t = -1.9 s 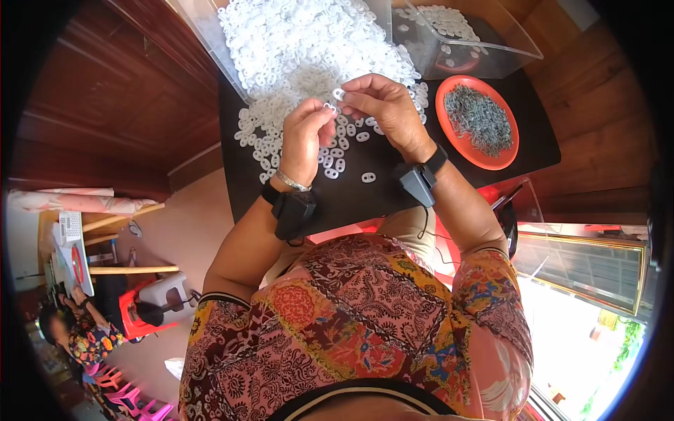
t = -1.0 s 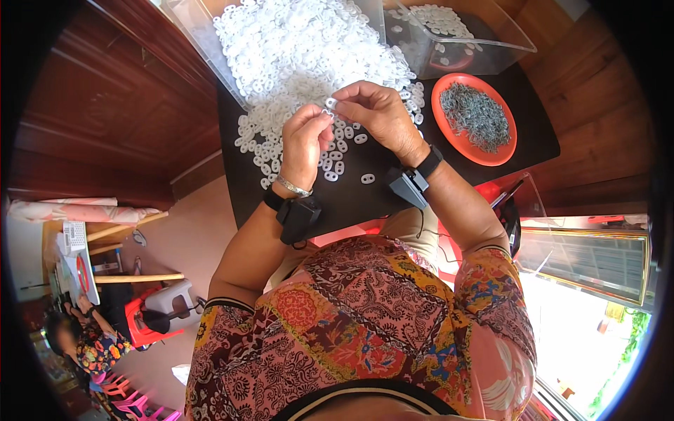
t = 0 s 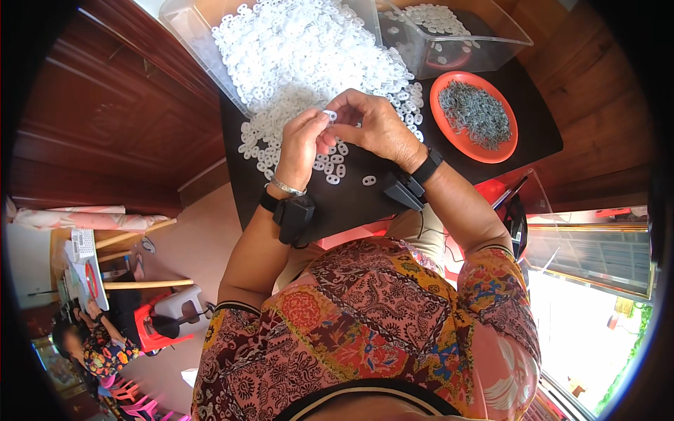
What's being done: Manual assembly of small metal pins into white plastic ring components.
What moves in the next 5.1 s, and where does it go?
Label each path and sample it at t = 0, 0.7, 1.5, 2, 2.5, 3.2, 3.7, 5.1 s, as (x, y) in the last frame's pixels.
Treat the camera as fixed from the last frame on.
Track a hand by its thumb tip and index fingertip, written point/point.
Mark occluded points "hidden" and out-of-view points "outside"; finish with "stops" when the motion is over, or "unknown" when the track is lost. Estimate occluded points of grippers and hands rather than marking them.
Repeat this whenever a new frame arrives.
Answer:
right hand: (335, 131)/(334, 115) (330, 133)/(325, 111) (331, 133)/(325, 121) (338, 125)/(335, 117) (382, 63)/(380, 58) (347, 103)/(348, 101) (331, 111)/(326, 110) (341, 115)/(341, 111)

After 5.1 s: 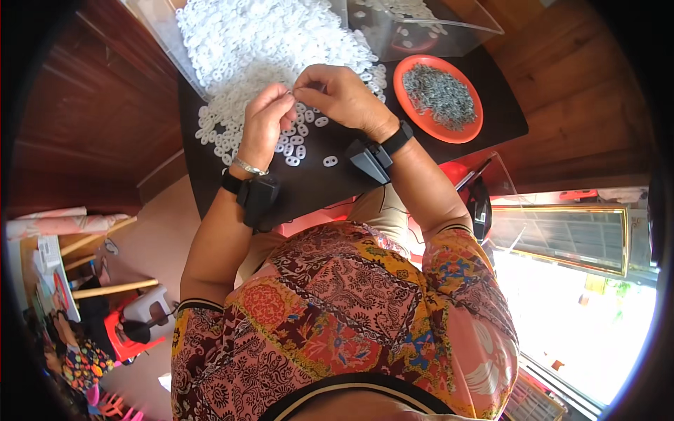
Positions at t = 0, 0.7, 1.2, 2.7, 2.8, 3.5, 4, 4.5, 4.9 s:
white plastic ring insert: (292, 93) (300, 99) (302, 99) (301, 101) (302, 101) (305, 99) (304, 100) (298, 98) (293, 97)
left hand: (290, 95)/(294, 101) (295, 96)/(297, 107) (298, 97)/(300, 106) (297, 98)/(299, 108) (298, 97)/(301, 108) (305, 101)/(308, 110) (306, 103)/(309, 115) (309, 106)/(313, 117) (288, 91)/(293, 103)
right hand: (302, 95)/(302, 91) (438, 103)/(437, 100) (431, 101)/(431, 99) (435, 75)/(430, 71) (422, 73)/(416, 71) (312, 91)/(313, 100) (311, 98)/(314, 102) (315, 100)/(319, 104) (339, 158)/(335, 146)

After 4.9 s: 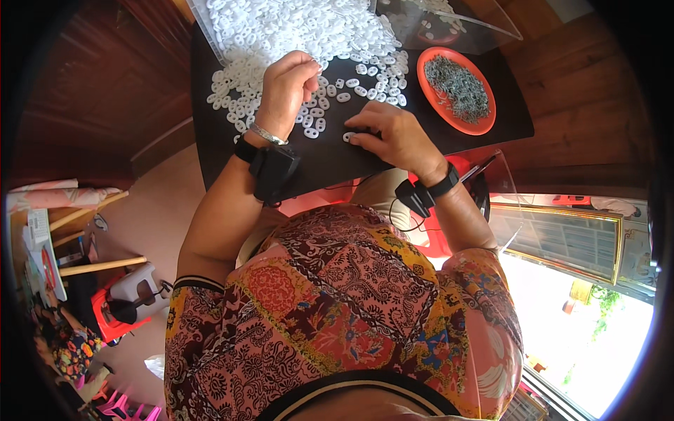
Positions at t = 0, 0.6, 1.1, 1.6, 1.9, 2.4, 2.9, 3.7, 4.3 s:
white plastic oval ring: (349, 137) (351, 77) (346, 73) (343, 74) (337, 76) (339, 81) (345, 77) (343, 82) (345, 87)
white plastic ring insert: (319, 69) (328, 75) (334, 81) (334, 85) (332, 84) (331, 85) (337, 81) (335, 86) hidden
left hand: (315, 63)/(318, 76) (324, 71)/(326, 84) (331, 78)/(332, 92) (332, 82)/(334, 94) (329, 81)/(331, 94) (325, 72)/(332, 89) (332, 82)/(332, 95) (333, 85)/(329, 98) (335, 79)/(336, 96)
right hand: (358, 136)/(355, 124) (360, 76)/(350, 78) (355, 77)/(347, 71) (350, 78)/(344, 72) (343, 84)/(339, 73) (337, 94)/(340, 77) (344, 89)/(344, 75) (336, 101)/(341, 79) (340, 99)/(342, 83)

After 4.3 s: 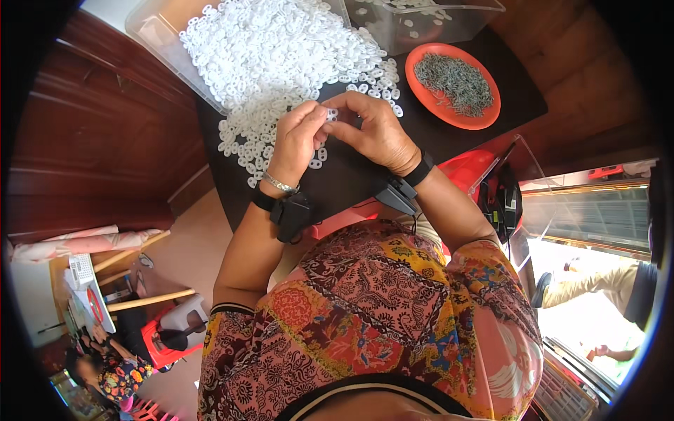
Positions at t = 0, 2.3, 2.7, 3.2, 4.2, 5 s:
white plastic oval ring: (331, 114) (331, 114) (331, 116) (331, 110) (329, 127) (332, 122)
right hand: (330, 126)/(328, 110) (331, 128)/(332, 107) (329, 128)/(335, 112) (331, 122)/(337, 118) (333, 131)/(338, 141) (325, 132)/(338, 119)

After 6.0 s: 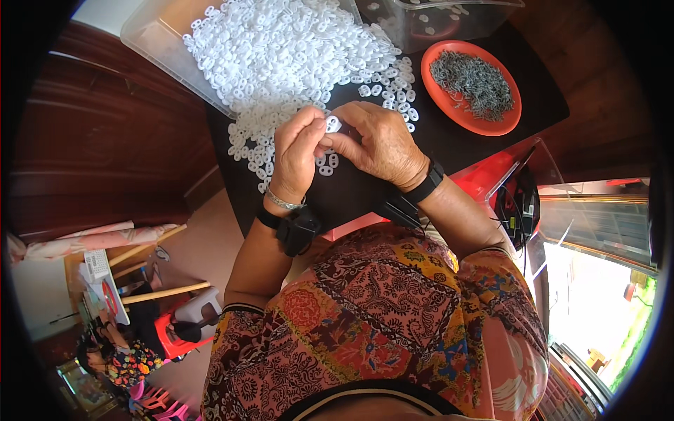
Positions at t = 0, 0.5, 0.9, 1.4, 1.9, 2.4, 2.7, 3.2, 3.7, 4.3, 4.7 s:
white plastic oval ring: (332, 124) (335, 131) (336, 138) (339, 134) (333, 132) (333, 129) (334, 123) (424, 144) hidden hidden hidden
left hand: (320, 117)/(327, 131) (320, 123)/(322, 140) (322, 126)/(325, 140) (323, 125)/(327, 142) (324, 124)/(324, 142) (320, 117)/(321, 138) (317, 114)/(318, 135) (295, 100)/(302, 119) (296, 101)/(301, 118) (294, 100)/(299, 117) (285, 100)/(293, 116)
right hand: (327, 142)/(339, 119) (330, 150)/(337, 121) (328, 159)/(341, 129) (330, 155)/(346, 127) (331, 148)/(339, 126) (330, 149)/(336, 123) (331, 143)/(331, 121) (419, 153)/(421, 139) (518, 169)/(518, 168) (486, 185)/(490, 183) (488, 186)/(488, 182)

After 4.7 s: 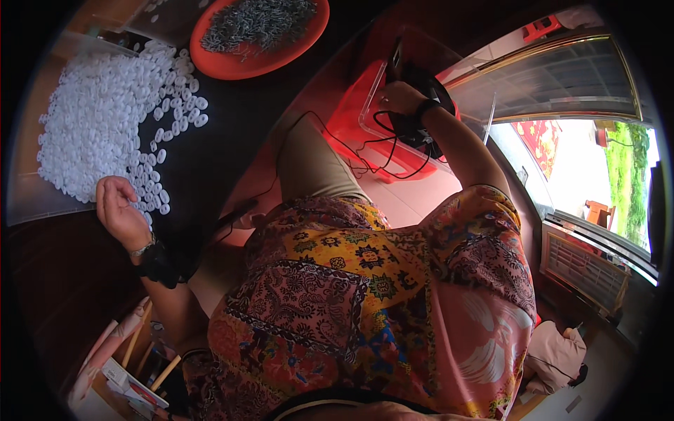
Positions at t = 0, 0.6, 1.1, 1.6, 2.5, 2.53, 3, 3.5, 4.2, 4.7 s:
left hand: (107, 181)/(121, 187) (109, 179)/(123, 187) (112, 176)/(125, 184) (122, 170)/(133, 180) (115, 166)/(128, 169) (114, 166)/(128, 168) (115, 152)/(128, 151) (120, 150)/(132, 148) (143, 156)/(157, 159) (136, 156)/(147, 157)
right hand: (381, 106)/(381, 101) (381, 111)/(384, 106) (383, 113)/(384, 111) (389, 106)/(391, 103) (374, 48)/(369, 40) (353, 53)/(346, 44) (166, 125)/(157, 127) (160, 126)/(162, 121) (144, 155)/(146, 149) (231, 38)/(233, 32)

